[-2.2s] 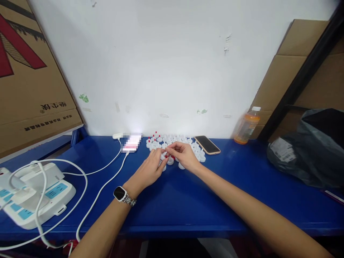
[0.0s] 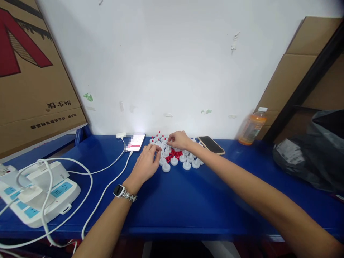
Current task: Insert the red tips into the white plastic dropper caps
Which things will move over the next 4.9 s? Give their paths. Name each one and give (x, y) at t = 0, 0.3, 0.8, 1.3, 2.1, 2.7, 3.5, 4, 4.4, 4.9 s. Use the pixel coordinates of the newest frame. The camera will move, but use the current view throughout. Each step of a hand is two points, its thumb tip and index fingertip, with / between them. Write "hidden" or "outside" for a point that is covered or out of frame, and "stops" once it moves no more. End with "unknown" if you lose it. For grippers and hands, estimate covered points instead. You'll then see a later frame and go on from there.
white plastic dropper cap: hidden hidden hidden (160, 149) (162, 152) (169, 156) (169, 142) (166, 144) (166, 144) hidden
small red tip: hidden hidden hidden hidden (171, 149) (171, 151) (170, 138) hidden hidden hidden
left hand: (161, 152)/(162, 152) (165, 152)/(164, 151) (164, 153)/(163, 151) (164, 153)/(163, 146) (166, 154)/(166, 149) (173, 159)/(175, 154) (158, 149)/(158, 146) (161, 151)/(161, 147) stops
right hand: (167, 142)/(169, 143) (171, 138)/(171, 140) (168, 140)/(169, 142) (167, 146)/(166, 148) (171, 149)/(172, 150) (173, 148)/(177, 151) (171, 139)/(172, 140) (168, 142)/(168, 143) (168, 142)/(168, 143) (168, 147)/(169, 148)

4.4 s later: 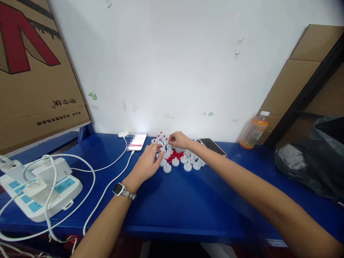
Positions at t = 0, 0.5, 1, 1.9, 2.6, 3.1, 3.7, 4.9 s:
white plastic dropper cap: hidden hidden (164, 152) (165, 153) (171, 156) (172, 146) (167, 147) hidden
small red tip: hidden hidden hidden (174, 149) (174, 149) (173, 141) (167, 142) hidden
left hand: (164, 152)/(164, 149) (162, 152)/(164, 149) (167, 155)/(168, 148) (169, 156)/(168, 149) (175, 159)/(176, 151) (161, 150)/(160, 145) (163, 153)/(163, 154) (169, 155)/(167, 153)
right hand: (170, 143)/(170, 144) (169, 148)/(170, 149) (169, 149)/(169, 150) (175, 149)/(173, 149) (175, 148)/(178, 151) (173, 142)/(176, 143) (168, 146)/(168, 146) (173, 164)/(173, 163)

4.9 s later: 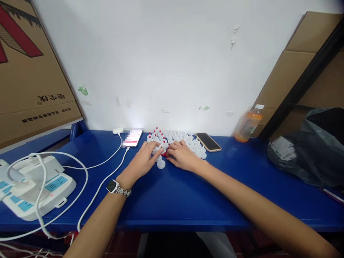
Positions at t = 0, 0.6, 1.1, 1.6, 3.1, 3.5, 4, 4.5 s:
white plastic dropper cap: (158, 149) (166, 151) (165, 151) (166, 150) hidden hidden hidden hidden
white plastic dropper cap: hidden hidden hidden hidden hidden (158, 150) (165, 151) (167, 151)
left hand: (163, 150)/(162, 148) (170, 153)/(170, 152) (170, 153)/(169, 151) (170, 155)/(171, 152) (167, 155)/(168, 149) (163, 153)/(162, 150) (170, 154)/(168, 153) (171, 154)/(169, 153)
right hand: (167, 158)/(168, 158) (169, 143)/(171, 145) (170, 142)/(174, 145) (169, 145)/(172, 149) (166, 146)/(165, 150) (172, 158)/(173, 160) (168, 142)/(169, 144) (168, 142)/(172, 147)

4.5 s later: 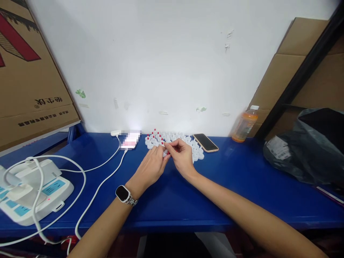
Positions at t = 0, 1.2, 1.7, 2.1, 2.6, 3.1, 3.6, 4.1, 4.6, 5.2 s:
white plastic dropper cap: (165, 153) (167, 167) stops
white plastic dropper cap: hidden hidden hidden (149, 149) (159, 150) (160, 155) (161, 155) (160, 149) (146, 149) hidden
small red tip: (165, 145) (167, 161) stops
small red tip: hidden hidden hidden hidden (166, 145) (163, 148) (162, 147) (163, 144) (146, 143) hidden
left hand: (169, 156)/(167, 154) (156, 151)/(153, 154) (156, 156)/(155, 156) (154, 148)/(154, 149) (157, 145)/(162, 150) (165, 157)/(163, 156) (166, 159)/(165, 149) (154, 153)/(154, 143) (148, 159)/(144, 158) (146, 153)/(146, 150)
right hand: (166, 144)/(169, 149) (169, 163)/(168, 163) (164, 154)/(163, 156) (164, 156)/(164, 158) (166, 145)/(168, 146) (164, 148)/(168, 149) (162, 147)/(165, 151) (164, 146)/(166, 145) (148, 146)/(147, 147) (157, 147)/(157, 147)

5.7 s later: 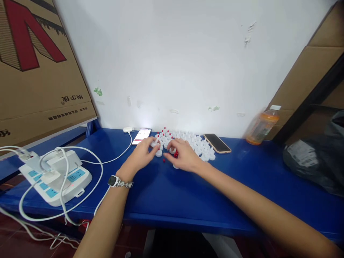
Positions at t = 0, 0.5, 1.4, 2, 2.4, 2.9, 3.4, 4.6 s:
white plastic dropper cap: hidden (158, 146) (171, 148) (170, 149) (167, 144) (163, 146) hidden hidden
small red tip: hidden hidden (174, 141) (171, 143) (170, 139) (163, 139) hidden hidden
left hand: (161, 145)/(160, 143) (164, 148)/(162, 148) (175, 153)/(172, 155) (174, 152)/(174, 152) (158, 142)/(157, 140) (158, 148)/(158, 149) (158, 148)/(158, 149) (166, 147)/(167, 145)
right hand: (164, 154)/(167, 150) (167, 157)/(169, 159) (175, 141)/(179, 145) (170, 142)/(177, 146) (170, 139)/(172, 141) (164, 146)/(164, 146) (170, 148)/(170, 145) (171, 147)/(169, 146)

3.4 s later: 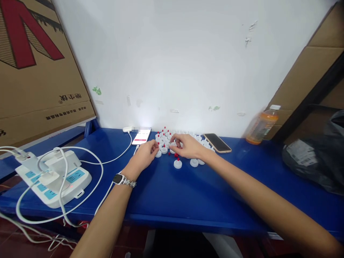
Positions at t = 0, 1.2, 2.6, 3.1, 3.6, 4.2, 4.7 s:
white plastic dropper cap: hidden hidden (172, 150) (174, 146) (169, 143) hidden hidden
left hand: (159, 148)/(159, 149) (167, 147)/(168, 145) (175, 153)/(174, 152) (166, 148)/(165, 146) (163, 147)/(164, 148) (168, 147)/(166, 140) (167, 147)/(167, 145)
right hand: (171, 148)/(171, 145) (172, 147)/(170, 145) (177, 145)/(178, 151) (177, 141)/(177, 142) (170, 142)/(169, 141) (169, 135)/(169, 138) (171, 148)/(171, 146)

